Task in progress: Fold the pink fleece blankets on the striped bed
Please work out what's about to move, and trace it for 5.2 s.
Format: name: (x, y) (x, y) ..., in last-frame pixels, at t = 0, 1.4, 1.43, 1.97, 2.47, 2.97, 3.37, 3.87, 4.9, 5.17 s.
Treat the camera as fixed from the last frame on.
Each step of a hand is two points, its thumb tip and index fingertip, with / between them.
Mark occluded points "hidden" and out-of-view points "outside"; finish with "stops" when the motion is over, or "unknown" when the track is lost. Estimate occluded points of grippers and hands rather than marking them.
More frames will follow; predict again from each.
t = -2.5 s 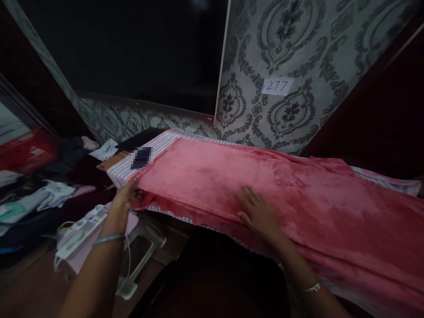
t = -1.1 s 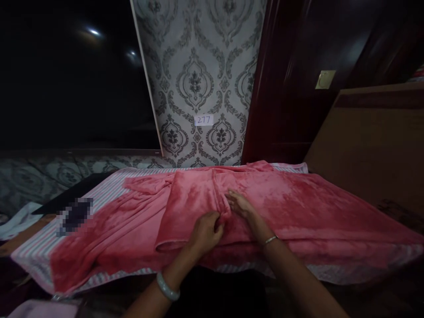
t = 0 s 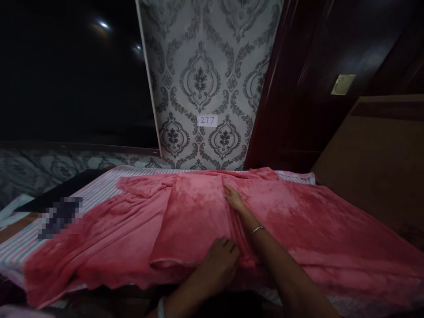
pink fleece blanket folded in a narrow strip: (255, 219) (222, 202) stops
wide pink fleece blanket: (113, 237) (141, 233) (142, 232) (155, 222) (154, 228) (135, 228) (130, 235) (134, 233) (140, 228) (140, 228)
left hand: (236, 268)/(238, 260) (145, 172)/(142, 171) (144, 170)/(141, 170) (152, 171)/(147, 169) (153, 174)/(148, 171) (127, 223)/(127, 213) (94, 283)/(102, 265) unknown
right hand: (225, 196)/(223, 184) (203, 209)/(199, 204) (203, 209)/(199, 204) (205, 213)/(199, 201) (207, 214)/(200, 203) (205, 212)/(202, 206) stops

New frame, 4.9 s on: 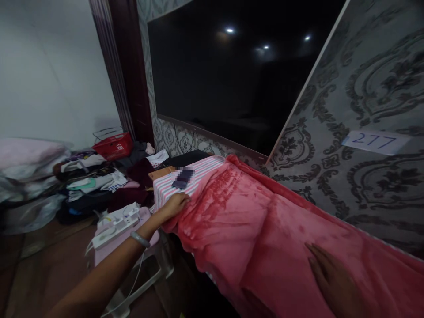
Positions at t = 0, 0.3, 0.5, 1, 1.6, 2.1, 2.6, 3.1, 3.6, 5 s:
pink fleece blanket folded in a narrow strip: (351, 274) (351, 274) (351, 274) (351, 274) (351, 274) (351, 274) (351, 274) (351, 274) (351, 274) outside
wide pink fleece blanket: (224, 216) (224, 216) (224, 216) (224, 216) (224, 216) (217, 210) (211, 193) stops
left hand: (185, 199)/(188, 201) (185, 191)/(181, 180) (184, 188)/(176, 178) (180, 183)/(173, 173) (182, 188)/(181, 191) (175, 188)/(171, 189) (229, 232)/(233, 224) (267, 304)/(285, 288) (275, 312)/(288, 297) outside
right hand: (311, 259)/(305, 247) (311, 259)/(306, 247) (312, 260)/(307, 248) (312, 260)/(307, 249) (311, 259)/(306, 248) (310, 255)/(302, 244) (327, 256)/(319, 238) outside/(399, 312) outside/(413, 316) outside/(393, 303)

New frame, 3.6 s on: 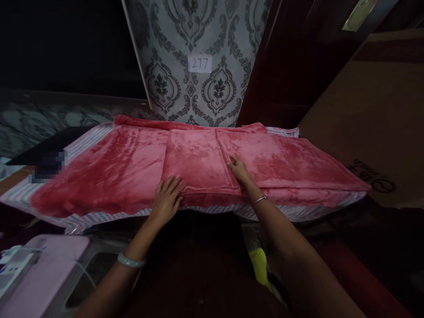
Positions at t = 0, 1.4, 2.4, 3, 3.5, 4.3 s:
left hand: (181, 195)/(186, 183) (212, 177)/(219, 176) (221, 171)/(226, 168) (225, 180)/(230, 174) (230, 183)/(233, 179) (222, 191)/(226, 184)
right hand: (228, 161)/(228, 153) (225, 161)/(221, 153) (233, 158)/(231, 151) (243, 174)/(239, 164) (243, 175)/(242, 168) (239, 180)/(237, 172)

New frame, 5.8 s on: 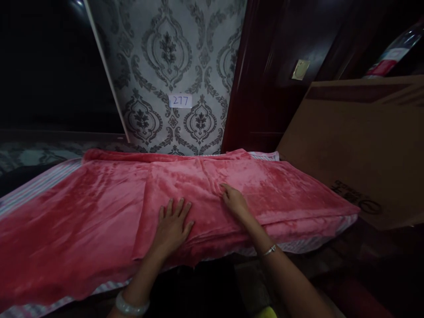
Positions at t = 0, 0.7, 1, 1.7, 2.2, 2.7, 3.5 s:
left hand: (191, 219)/(191, 204) (189, 221)/(191, 204) (188, 223)/(190, 207) (190, 197)/(192, 185) (181, 175)/(178, 166) (182, 177)/(177, 170) (183, 176)/(178, 170)
right hand: (223, 193)/(219, 185) (212, 179)/(211, 171) (208, 176)/(205, 170) (206, 168)/(206, 159) (203, 169)/(206, 158) (200, 165)/(200, 154) (199, 184)/(203, 175)

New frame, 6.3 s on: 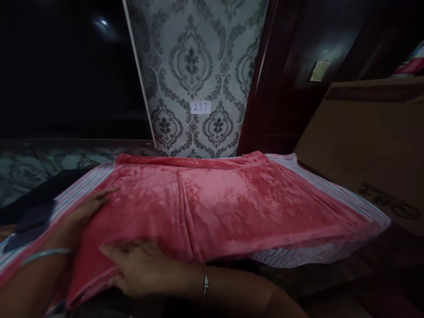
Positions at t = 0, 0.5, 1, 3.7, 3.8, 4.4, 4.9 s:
pink fleece blanket folded in a narrow strip: (192, 212) (196, 209) (196, 209) (210, 204) (210, 205) (202, 210) (200, 208)
right hand: (109, 284)/(102, 248) (206, 198)/(202, 185) (217, 204)/(217, 190) (286, 171)/(288, 168) (280, 171)/(282, 165) (243, 168)/(242, 167) (244, 168)/(242, 164)

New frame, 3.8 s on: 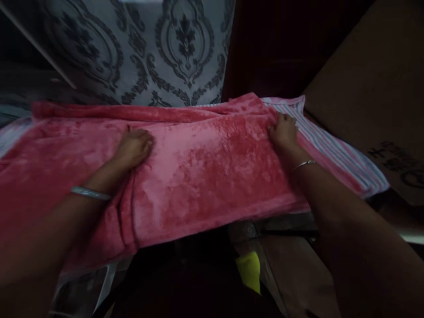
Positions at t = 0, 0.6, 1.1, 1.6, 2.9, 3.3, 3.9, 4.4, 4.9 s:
pink fleece blanket folded in a narrow strip: (156, 181) (155, 182) (155, 178) (154, 173) hidden (156, 185) (163, 185) stops
left hand: (151, 144)/(153, 144) (149, 129)/(150, 130) (153, 126)/(152, 130) (201, 158)/(204, 143) (196, 154)/(200, 140) (156, 129)/(173, 128) unknown
right hand: (268, 126)/(273, 116) (221, 121)/(220, 121) (222, 122)/(221, 116) (285, 148)/(288, 139) unknown

